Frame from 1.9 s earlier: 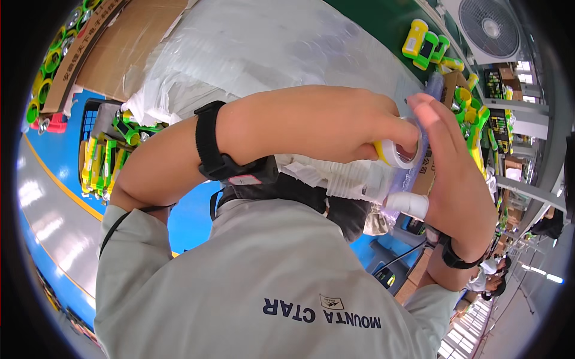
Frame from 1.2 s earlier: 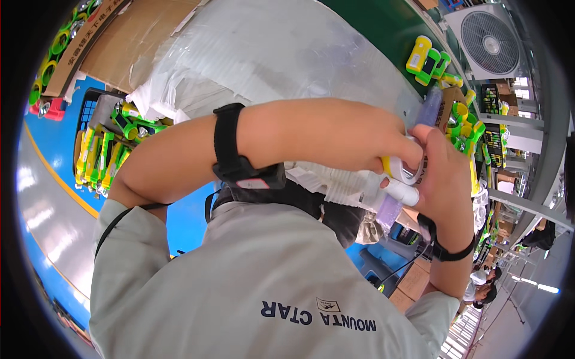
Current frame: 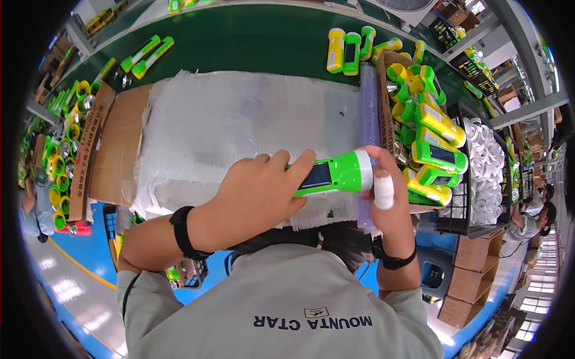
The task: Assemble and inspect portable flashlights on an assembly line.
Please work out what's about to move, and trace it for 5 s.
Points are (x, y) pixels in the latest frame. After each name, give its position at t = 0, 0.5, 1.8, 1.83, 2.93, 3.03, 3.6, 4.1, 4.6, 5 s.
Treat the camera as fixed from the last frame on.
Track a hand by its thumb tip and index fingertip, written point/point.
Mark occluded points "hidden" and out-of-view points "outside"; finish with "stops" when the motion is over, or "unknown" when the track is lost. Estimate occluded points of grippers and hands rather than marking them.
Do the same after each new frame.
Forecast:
green and yellow flashlight: (319, 176) (317, 55) stops
green and yellow flashlight: (154, 57) (154, 57) (234, 201) (236, 203) (284, 207) (290, 208) (294, 222) (257, 177) (264, 186) (287, 190)
white plastic ring: (364, 170) (319, 35) stops
clear round lens: hidden hidden hidden hidden (310, 113) (308, 125) (297, 217) (291, 177) (282, 180) (286, 188)
left hand: (291, 197)/(303, 159) (290, 46)/(284, 41) (205, 211)/(198, 175) (218, 214)/(214, 180) (297, 232)/(288, 184) (302, 236)/(292, 185) (302, 247)/(307, 200) (302, 200)/(290, 152) (298, 200)/(282, 159) (299, 209)/(287, 167)
right hand: (366, 171)/(363, 153) (381, 225)/(385, 201) (244, 214)/(234, 183) (244, 215)/(236, 185) (309, 113)/(314, 102) (320, 155)/(320, 144) (303, 219)/(296, 180) (491, 200)/(488, 184) (464, 198)/(462, 190) (377, 220)/(392, 180)

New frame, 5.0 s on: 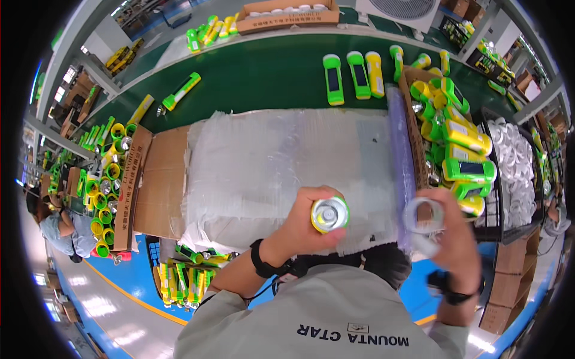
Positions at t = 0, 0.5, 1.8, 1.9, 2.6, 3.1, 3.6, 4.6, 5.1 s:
green and yellow flashlight: (330, 215) (314, 220) (325, 216) (327, 219) (333, 214) (336, 215) (330, 210) (381, 231) (400, 252)
white plastic ring: (423, 215) (350, 202) (319, 219) (319, 219) (341, 203) (339, 208) (342, 203) (408, 214) (434, 242)
clear round lens: (330, 215) (315, 219) (333, 214) hidden hidden hidden hidden hidden hidden
left hand: (343, 232)/(329, 196) (330, 239)/(313, 197) (311, 231)/(330, 216) (314, 231)/(334, 216) (323, 229)/(337, 213) (327, 228)/(341, 215) (332, 228)/(342, 209) (354, 255)/(360, 223) (375, 273)/(384, 242)
right hand: (414, 235)/(425, 196) (348, 213)/(359, 181) (332, 230)/(321, 187) (327, 234)/(318, 182) (354, 220)/(329, 178) (334, 218)/(331, 183) (332, 209)/(337, 178) (414, 215)/(395, 193) (435, 246)/(433, 217)

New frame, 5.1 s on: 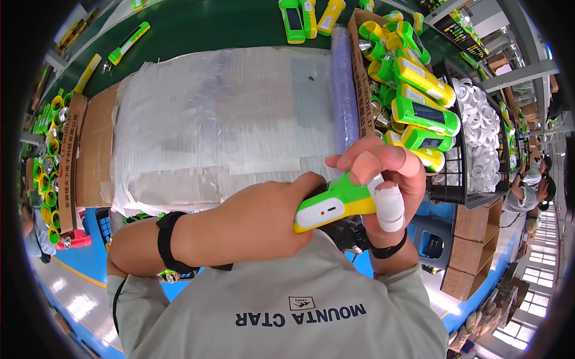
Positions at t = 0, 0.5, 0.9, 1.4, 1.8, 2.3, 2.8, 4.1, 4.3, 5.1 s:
green and yellow flashlight: (334, 203) (313, 142) (255, 30) (282, 24) stops
green and yellow flashlight: (129, 42) (129, 42) (129, 42) (129, 42) (203, 181) (225, 179) (249, 176) (259, 163) (255, 156) (293, 154)
white plastic ring: (377, 189) (364, 142) (264, 11) (287, 6) stops
clear round lens: hidden hidden hidden hidden hidden hidden hidden (259, 159) (255, 152) (302, 152)
cardboard box of flashlights: (402, 97) (402, 97) (402, 97) (402, 97) (402, 97) (402, 97) (402, 97) (402, 97) (402, 97) (402, 123)
left hand: (307, 230)/(318, 191) (271, 160)/(299, 111) (258, 25)/(249, 21) (122, 52)/(122, 34) (182, 214)/(161, 143) (237, 215)/(237, 184) (250, 192)/(258, 179) (273, 187)/(267, 134) (267, 180)/(262, 129) (311, 170)/(310, 133)
right hand: (379, 196)/(374, 154) (403, 183)/(420, 116) (393, 185)/(408, 150) (320, 181)/(335, 142) (222, 184)/(190, 141) (206, 210)/(185, 189) (238, 91)/(239, 72) (329, 156)/(333, 136) (334, 179)/(334, 157) (380, 206)/(381, 202)

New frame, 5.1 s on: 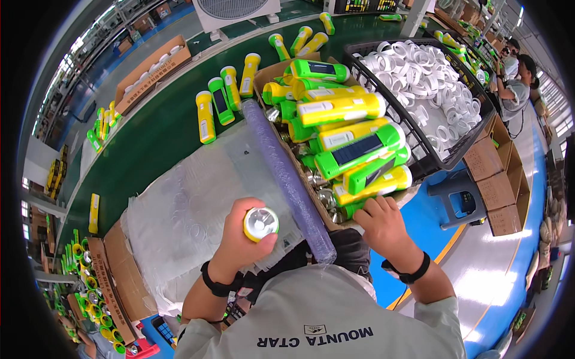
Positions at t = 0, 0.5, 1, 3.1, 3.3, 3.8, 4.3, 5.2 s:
green and yellow flashlight: (261, 225) (280, 207) (289, 208) (221, 246) (213, 250) (217, 242) (218, 246) (209, 256)
clear round lens: (261, 223) (284, 181) (298, 183) (220, 247) (212, 250) (195, 246) (217, 246) (209, 255)
left hand: (276, 234)/(260, 206) (297, 191)/(295, 180) (308, 189)/(306, 178) (241, 253)/(212, 230) (231, 262)/(206, 234) (211, 254)/(196, 224) (237, 258)/(209, 229) (241, 270)/(181, 229)
right hand: (364, 223)/(361, 220) (386, 217)/(383, 213) (386, 238)/(388, 233) (434, 118)/(434, 116) (455, 97)/(443, 91) (439, 121)/(427, 119) (441, 129)/(431, 125) (275, 234)/(252, 215)

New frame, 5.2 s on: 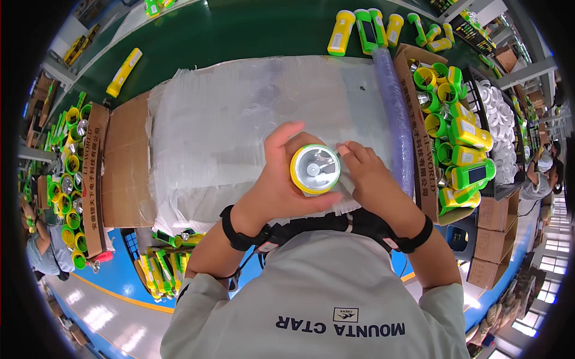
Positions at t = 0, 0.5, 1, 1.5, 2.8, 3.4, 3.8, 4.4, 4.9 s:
green and yellow flashlight: (315, 170) (311, 168) (310, 165) (327, 167) (328, 166) (331, 163) (328, 170) (330, 165) (334, 173)
white plastic ring: hidden (329, 165) (327, 170) (330, 162) (350, 159) (343, 150) (343, 152) (352, 143) (356, 159)
left hand: (338, 202)/(303, 118) (338, 189)/(297, 115) (306, 192)/(335, 163) (326, 190)/(344, 159) (334, 174)/(357, 150) (332, 178)/(351, 154) (332, 178)/(351, 157) (335, 180)/(358, 156) (337, 182)/(359, 158)
right hand: (352, 177)/(343, 146) (357, 183)/(320, 137) (365, 168)/(316, 148) (335, 180)/(332, 131) (332, 163)/(327, 123) (341, 179)/(340, 123) (347, 183)/(328, 123) (350, 169)/(330, 117) (345, 171)/(335, 131)

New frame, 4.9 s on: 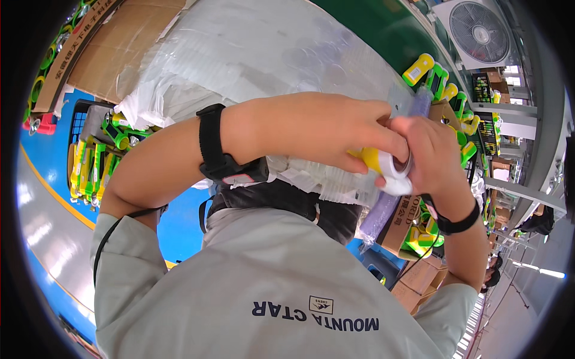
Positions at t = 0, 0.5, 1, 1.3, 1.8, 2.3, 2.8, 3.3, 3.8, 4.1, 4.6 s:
green and yellow flashlight: (371, 159) (377, 149) (396, 188) (401, 164) (426, 167) (412, 74) (414, 62) stops
green and yellow flashlight: outside outside outside outside outside outside outside (343, 18) (296, 152) (303, 176) (343, 174)
white plastic ring: (394, 159) (420, 146) (437, 194) (444, 187) (443, 189) (440, 78) (429, 61) stops
left hand: (360, 168)/(399, 160) (359, 177)/(380, 139) (351, 211)/(372, 173) (353, 162)/(387, 137) (385, 157)/(419, 137) (398, 89)/(406, 63) outside (309, 11)/outside (266, 140)/(297, 128) (303, 158)/(344, 142) (344, 189)/(373, 165)
right hand: (371, 163)/(393, 125) (390, 158)/(412, 123) (435, 205)/(425, 161) (414, 188)/(434, 157) (401, 200)/(456, 168) (397, 231)/(437, 201) (387, 240)/(399, 220) (375, 122)/(411, 70) (273, 164)/(286, 114) (277, 180)/(275, 130) (324, 123)/(332, 100)

